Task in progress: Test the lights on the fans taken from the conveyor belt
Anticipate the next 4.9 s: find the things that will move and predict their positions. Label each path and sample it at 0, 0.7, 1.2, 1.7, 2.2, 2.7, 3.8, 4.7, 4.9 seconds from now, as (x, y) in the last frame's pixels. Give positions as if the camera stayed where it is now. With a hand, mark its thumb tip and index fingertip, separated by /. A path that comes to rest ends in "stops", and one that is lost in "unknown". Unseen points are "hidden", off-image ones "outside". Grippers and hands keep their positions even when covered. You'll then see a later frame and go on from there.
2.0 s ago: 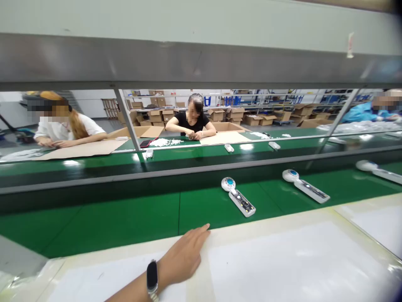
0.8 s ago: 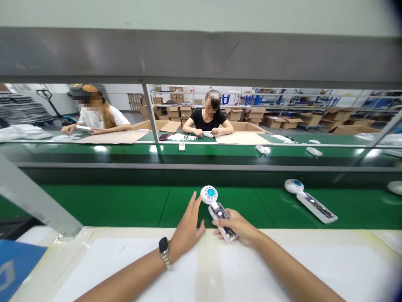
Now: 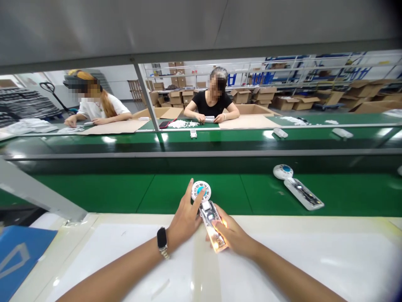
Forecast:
white handheld fan with blue hub: (210, 216) (210, 217) (211, 218) (210, 219) (210, 219) (247, 186) (209, 180) stops
white handheld fan with blue hub: (298, 187) (298, 187) (298, 187) (298, 187) (298, 187) (298, 187) (201, 187) (225, 209) (220, 222)
left hand: (200, 210)/(205, 189) (200, 211)/(204, 189) (200, 212)/(204, 188) (201, 213)/(203, 188) (201, 212)/(199, 186) (202, 212)/(205, 194) (206, 211)/(206, 199) (214, 239)/(218, 215) (207, 220)/(208, 197)
right hand: (212, 217)/(206, 207) (211, 221)/(207, 206) (212, 224)/(206, 209) (212, 225)/(206, 208) (213, 226)/(207, 206) (238, 203)/(252, 180) (229, 222)/(224, 203) (222, 210)/(221, 198) (219, 221)/(214, 208)

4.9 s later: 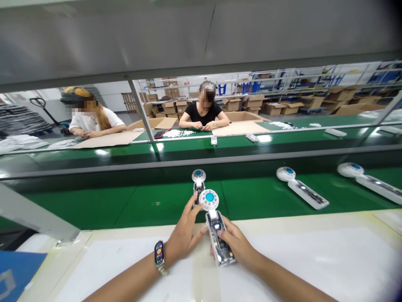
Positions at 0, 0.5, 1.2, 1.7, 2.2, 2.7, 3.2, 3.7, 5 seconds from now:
white handheld fan with blue hub: (217, 228) (214, 236) (212, 234) (214, 234) (214, 233) (202, 202) (188, 197) (74, 227) (74, 227)
white handheld fan with blue hub: (301, 187) (301, 187) (301, 187) (301, 187) (301, 187) (301, 187) (221, 196) (208, 236) (200, 238)
right hand: (216, 228)/(211, 215) (214, 239)/(207, 222) (213, 245)/(208, 221) (213, 245)/(208, 221) (211, 244)/(207, 221) (213, 211)/(206, 205) (223, 210)/(227, 194) (208, 234)/(201, 224) unknown

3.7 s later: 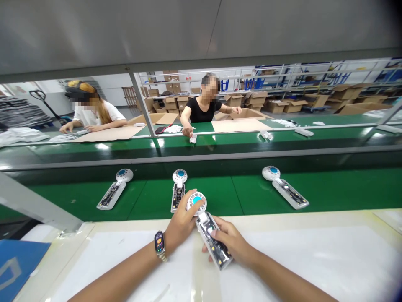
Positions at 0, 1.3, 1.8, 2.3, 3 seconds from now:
white handheld fan with blue hub: (209, 230) (192, 237) (188, 239) (193, 243) hidden
left hand: (195, 211)/(204, 200) (203, 219)/(205, 204) (201, 219)/(206, 205) (199, 216)/(205, 203) (203, 219)/(203, 200)

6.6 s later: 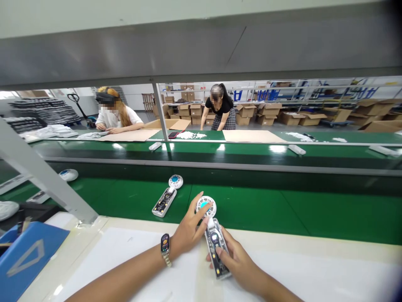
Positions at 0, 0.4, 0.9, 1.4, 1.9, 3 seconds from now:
white handheld fan with blue hub: (214, 238) (213, 237) (215, 228) (195, 190) (185, 190) (185, 190)
left hand: (206, 218)/(212, 204) (206, 219)/(212, 204) (223, 270)/(231, 233) (206, 224)/(213, 213) (214, 236)/(222, 216) (214, 240)/(222, 237)
right hand: (218, 245)/(214, 226) (218, 244)/(214, 225) (225, 234)/(216, 218) (215, 241)/(206, 240) (221, 236)/(216, 252) (217, 239)/(217, 257)

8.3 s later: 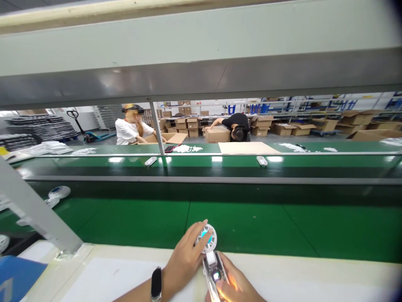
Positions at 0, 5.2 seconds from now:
white handheld fan with blue hub: (212, 263) outside
left hand: (202, 247)/(212, 232) (135, 295)/(143, 261)

